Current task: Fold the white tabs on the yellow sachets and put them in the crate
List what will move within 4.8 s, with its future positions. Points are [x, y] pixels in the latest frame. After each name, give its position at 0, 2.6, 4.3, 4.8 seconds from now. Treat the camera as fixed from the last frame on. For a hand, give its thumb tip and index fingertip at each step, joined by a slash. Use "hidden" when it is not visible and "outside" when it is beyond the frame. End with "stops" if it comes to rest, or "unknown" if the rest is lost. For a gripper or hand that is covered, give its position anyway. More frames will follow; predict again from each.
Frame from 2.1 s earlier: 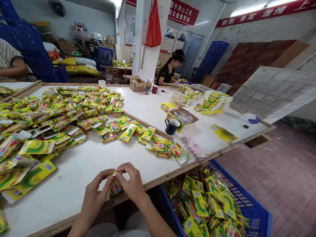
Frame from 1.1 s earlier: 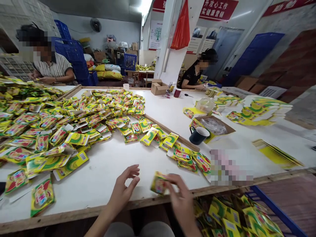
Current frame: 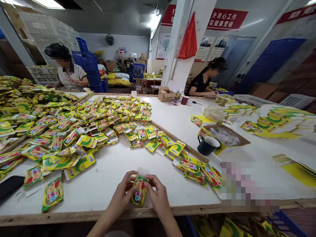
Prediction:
right hand: [145, 181]/[145, 177] outside outside [187, 174]/[183, 170]

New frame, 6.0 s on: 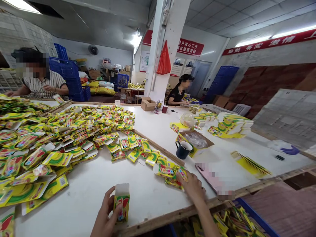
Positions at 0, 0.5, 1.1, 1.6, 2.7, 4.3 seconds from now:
yellow sachet: [121, 205] [122, 212] [121, 211] [121, 212] [121, 213] hidden
yellow sachet: [164, 171] [106, 178] stops
yellow sachet: [181, 176] [148, 180] stops
left hand: [121, 200]/[117, 187] [120, 206]/[122, 195] [116, 201]/[115, 191] [119, 200]/[122, 196] [118, 200]/[121, 196] [127, 183]/[140, 180]
right hand: [180, 174]/[186, 171] [145, 185]/[147, 176] [127, 197]/[124, 196] [125, 197]/[123, 197] [125, 198]/[122, 197] [172, 215]/[169, 210]

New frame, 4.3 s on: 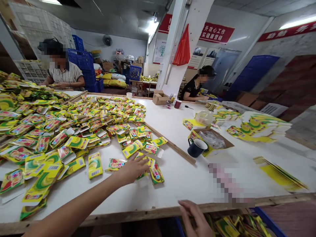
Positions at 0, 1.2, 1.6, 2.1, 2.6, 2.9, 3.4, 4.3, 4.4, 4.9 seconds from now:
yellow sachet: [142, 169] [128, 197] [130, 195] [136, 196] hidden hidden hidden hidden hidden hidden
yellow sachet: [134, 171] [134, 171] [134, 171] [134, 171] [137, 182] [131, 190] [129, 194] [129, 196] [150, 199] hidden
left hand: [138, 172]/[150, 171] [129, 185]/[131, 183] [129, 183]/[131, 181] [130, 185]/[135, 182] [140, 191]/[137, 171] [129, 188]/[128, 175] [128, 183]/[131, 177] [128, 186]/[132, 183] [125, 178]/[129, 173] [116, 175]/[123, 161]
right hand: [182, 208]/[179, 204] [135, 184]/[133, 183] [134, 179]/[133, 182] [144, 190]/[142, 189] [170, 203]/[171, 198] [139, 185]/[143, 176] [138, 181]/[137, 177] [141, 189]/[138, 187] [162, 193]/[159, 190] [159, 196]/[157, 195]

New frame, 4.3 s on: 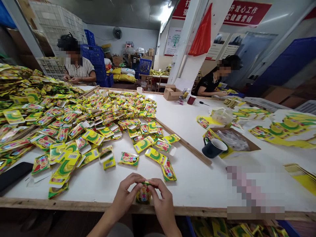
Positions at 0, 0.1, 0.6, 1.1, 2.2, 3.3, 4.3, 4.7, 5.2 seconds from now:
yellow sachet: [144, 193] [166, 198] hidden hidden hidden hidden hidden hidden hidden
yellow sachet: [129, 159] [129, 159] [134, 160] [144, 187] [151, 192] [150, 191] hidden hidden hidden
yellow sachet: [106, 155] [106, 155] [106, 155] [106, 155] [106, 155] [106, 155] [118, 160] [142, 192] [140, 191]
left hand: [141, 182]/[145, 179] [138, 174]/[142, 168] [128, 169]/[134, 156] [132, 181]/[138, 169] [149, 184]/[152, 178] [149, 181]/[151, 178] [121, 168]/[124, 157] [144, 190]/[143, 175] [140, 184]/[140, 179]
right hand: [154, 186]/[151, 184] [177, 193]/[173, 189] [174, 196]/[171, 194] [146, 184]/[145, 172] [157, 181]/[154, 177] [155, 177]/[153, 180] [169, 196]/[167, 189] [147, 183]/[150, 175] [147, 182]/[146, 176]

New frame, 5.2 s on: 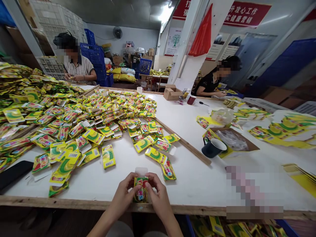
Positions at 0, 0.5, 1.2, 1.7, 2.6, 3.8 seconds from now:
yellow sachet: [109, 157] [109, 157] [109, 157] [131, 164] [171, 196] [158, 188]
left hand: [140, 183]/[140, 178] [141, 178]/[142, 178] [136, 175]/[137, 169] [127, 166]/[127, 162] [139, 184]/[139, 175] [139, 179]/[139, 178]
right hand: [147, 181]/[145, 175] [146, 178]/[143, 178] [153, 181]/[151, 180] [195, 206]/[194, 202] [151, 182]/[147, 180] [145, 179]/[143, 179]

